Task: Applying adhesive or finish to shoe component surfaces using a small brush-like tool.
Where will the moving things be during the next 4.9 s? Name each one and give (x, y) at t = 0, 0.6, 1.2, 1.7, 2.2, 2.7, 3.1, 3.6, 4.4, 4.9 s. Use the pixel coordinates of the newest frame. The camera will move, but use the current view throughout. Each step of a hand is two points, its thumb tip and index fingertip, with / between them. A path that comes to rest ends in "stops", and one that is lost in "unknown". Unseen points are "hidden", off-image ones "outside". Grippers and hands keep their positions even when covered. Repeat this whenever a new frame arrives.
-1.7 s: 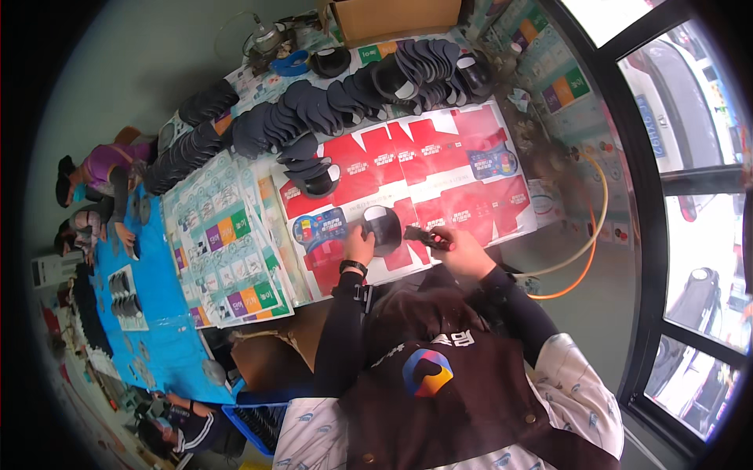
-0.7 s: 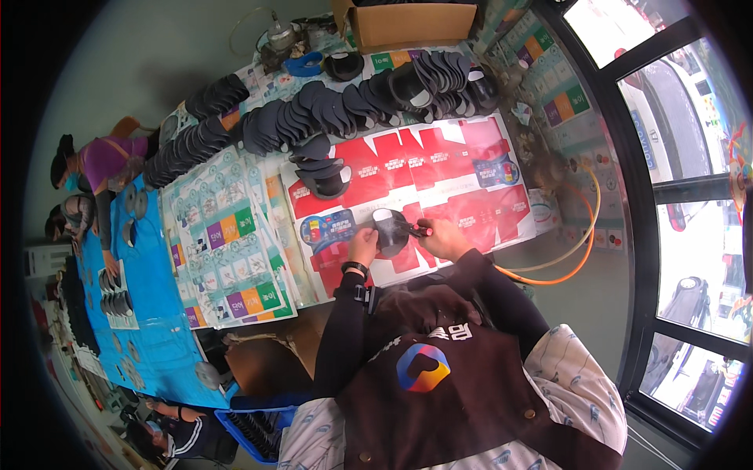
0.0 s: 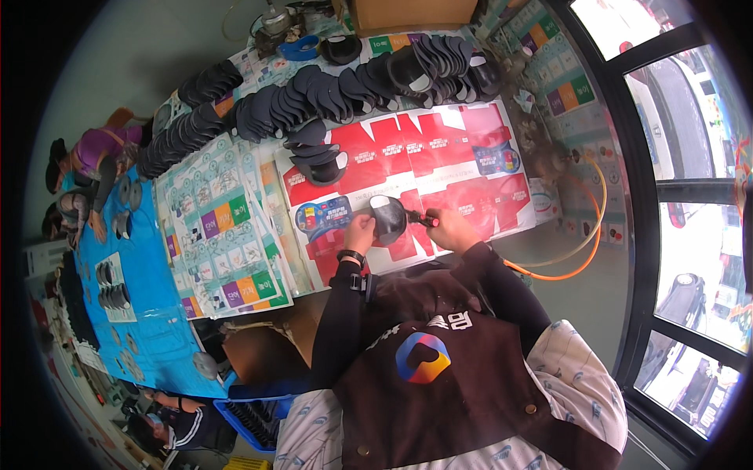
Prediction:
black spray gun with red knobs: (422, 219) (416, 226) (422, 228) (421, 216) (409, 217) (412, 206) (412, 209) (413, 224) (470, 200) (468, 216)
black toe cap with white patch: (388, 219) (388, 219) (388, 219) (390, 219) (385, 220) (385, 217) (385, 217) (385, 217) (285, 201) (223, 173)
left hand: (373, 218)/(370, 217) (369, 217)/(367, 217) (374, 217)/(371, 217) (379, 217)/(372, 216) (367, 220)/(359, 218) (324, 236)/(323, 236) (324, 230)/(325, 230) (341, 221)/(340, 222) (279, 219)/(279, 219) (218, 191)/(221, 188)
right hand: (429, 220)/(427, 218) (417, 226)/(418, 228) (422, 229)/(424, 231) (434, 221)/(429, 218) (413, 230)/(412, 215) (416, 210)/(407, 206) (415, 215)/(407, 211) (418, 227)/(411, 222) (478, 217)/(467, 203) (473, 233)/(466, 214)

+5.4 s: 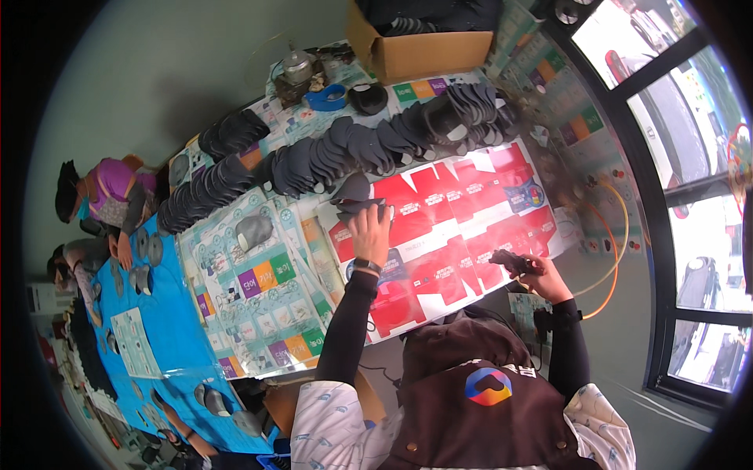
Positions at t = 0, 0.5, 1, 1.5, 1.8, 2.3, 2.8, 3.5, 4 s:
black spray gun with red knobs: (515, 263) (517, 260) (509, 241) (528, 233) (520, 239) (522, 231) (519, 237) (524, 236) (530, 231)
black toe cap with white patch: (367, 216) (390, 249) (433, 264) (455, 259) (440, 258) (455, 252) (491, 270) (520, 271) (525, 278)
left hand: (381, 224)/(383, 213) (383, 242)/(382, 236) (428, 272)/(414, 264) (446, 260)/(450, 255) (435, 261)/(435, 255) (448, 253)/(450, 239) (485, 278)/(487, 254) (529, 298)/(507, 259) (566, 308)/(520, 261)
right hand: (522, 281)/(513, 262) (526, 274)/(516, 259) (519, 254)/(511, 246) (533, 246)/(523, 230) (524, 253)/(518, 240) (525, 245)/(520, 231) (524, 251)/(519, 240) (528, 251)/(522, 233) (530, 245)/(527, 228)

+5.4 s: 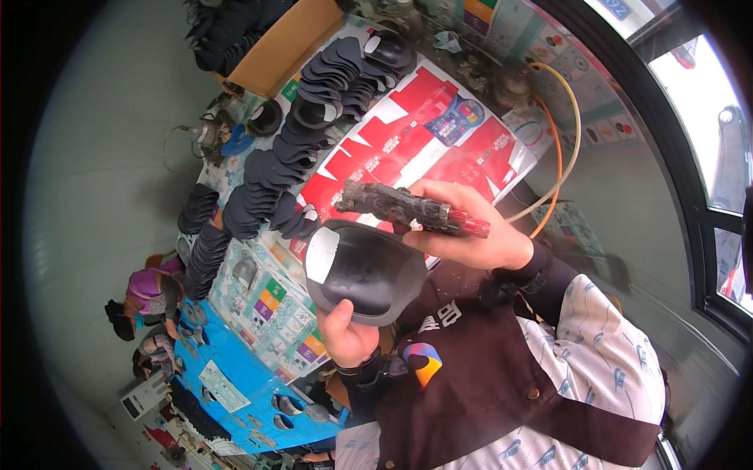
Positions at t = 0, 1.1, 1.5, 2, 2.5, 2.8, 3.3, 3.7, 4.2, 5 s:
black spray gun with red knobs: (409, 209) (450, 199) (412, 221) (412, 215) (420, 216) (425, 214) (419, 221) (422, 235) (425, 215) (405, 219)
black toe cap with white patch: (365, 271) (387, 238) (395, 227) (397, 227) (395, 228) (395, 228) (398, 227) (398, 227) (397, 227) (388, 231)
left hand: (338, 303)/(329, 256) (381, 247)/(375, 243) (391, 233)/(383, 232) (390, 231)/(386, 229) (390, 230)/(385, 229) (389, 230)/(385, 229) (385, 232)/(383, 228) (386, 231)/(384, 228) (391, 228)/(386, 228) (356, 246)/(355, 244)
right hand: (409, 241)/(401, 219) (457, 212)/(452, 195) (417, 228)/(415, 219) (415, 218)/(418, 215) (424, 220)/(423, 215) (431, 218)/(431, 211) (418, 227)/(418, 221) (424, 238)/(425, 231) (431, 218)/(432, 212) (405, 224)/(404, 216)

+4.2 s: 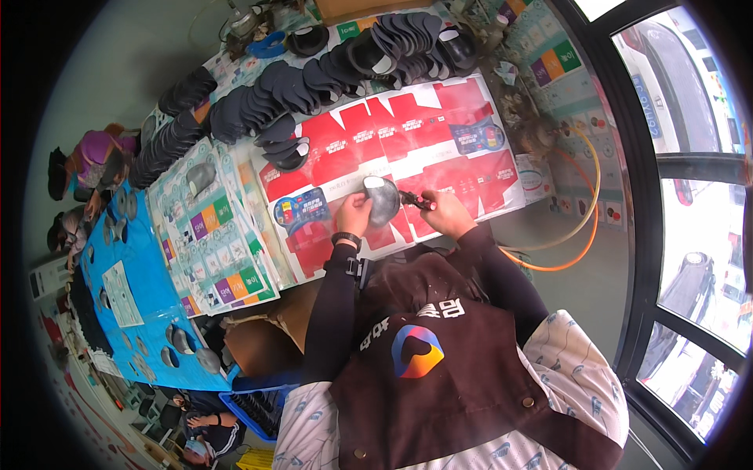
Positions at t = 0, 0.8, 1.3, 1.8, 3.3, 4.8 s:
black spray gun with red knobs: (416, 201) (396, 195) (399, 202) (399, 201) (441, 204) (476, 172)
black toe cap with white patch: (381, 200) (371, 200) (371, 200) (371, 200) (212, 201) (210, 196)
black toe cap with white patch: (292, 159) (292, 159) (292, 159) (292, 159) (292, 159) (364, 192)
left hand: (370, 200)/(363, 198) (325, 202)/(324, 200) (322, 207)/(322, 205) (341, 200)/(341, 202) (231, 211)/(228, 213) (352, 205)/(344, 191)
right hand: (422, 206)/(423, 201) (396, 200)/(396, 193) (397, 208)/(397, 204) (398, 207)/(395, 203) (439, 224)/(438, 206) (481, 186)/(470, 174)

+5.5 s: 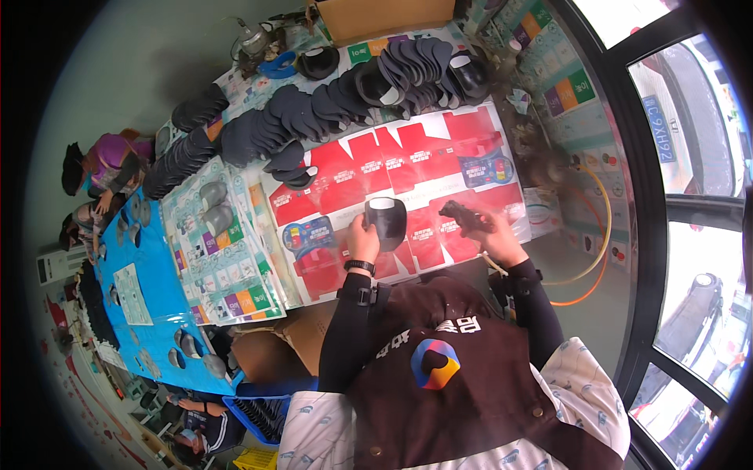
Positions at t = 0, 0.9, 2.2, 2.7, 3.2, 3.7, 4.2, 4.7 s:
black spray gun with red knobs: (464, 216) (500, 202) (508, 210) (507, 210) (510, 214) (503, 212) (504, 219) (500, 235)
black toe cap with white patch: (385, 223) (446, 240) (414, 219) (433, 231) (432, 236) (426, 231) (415, 221) (412, 225)
left hand: (372, 225)/(365, 217) (488, 326)/(427, 248) (418, 266)/(386, 208) (457, 307)/(395, 223) (457, 311)/(389, 222) (438, 298)/(407, 224) (396, 270)/(397, 229) (383, 260)/(397, 225)
right hand: (467, 232)/(462, 215) (491, 227)/(475, 190) (500, 242)/(493, 207) (495, 231)/(490, 218) (499, 241)/(492, 218) (490, 245)/(488, 209) (478, 263)/(485, 216) (470, 285)/(487, 238)

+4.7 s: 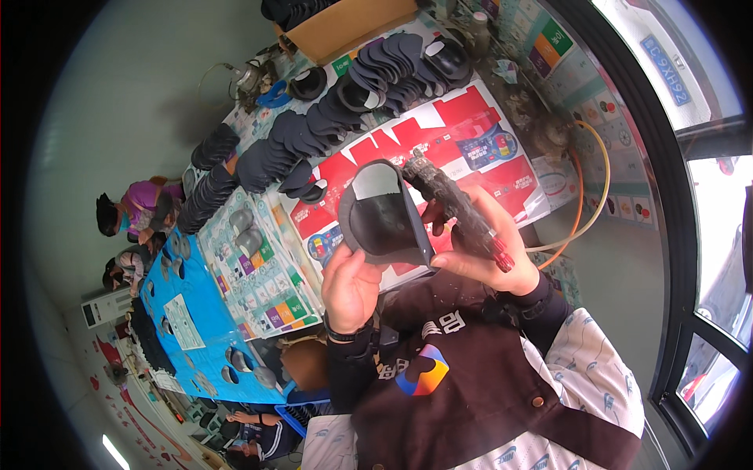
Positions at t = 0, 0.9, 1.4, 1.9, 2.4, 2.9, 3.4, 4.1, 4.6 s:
black spray gun with red knobs: (456, 208) (468, 204) (469, 198) (469, 183) (470, 210) (425, 205) (429, 207) (441, 211) (435, 208)
black toe cap with white patch: (384, 215) (393, 226) (403, 224) (374, 239) (393, 236) (411, 216) stops
left hand: (358, 252)/(368, 218) (371, 264)/(352, 237) (396, 271)/(362, 233) (358, 242)/(349, 220) (383, 241)/(376, 235) (395, 218)/(393, 219) stops
right hand: (433, 264)/(442, 213) (451, 236)/(451, 210) (456, 228)/(451, 203) (469, 204)/(465, 185) (474, 223)/(471, 206) (430, 212)/(430, 208) (428, 212)/(431, 207) (450, 215)/(449, 212) (439, 218)/(440, 211)

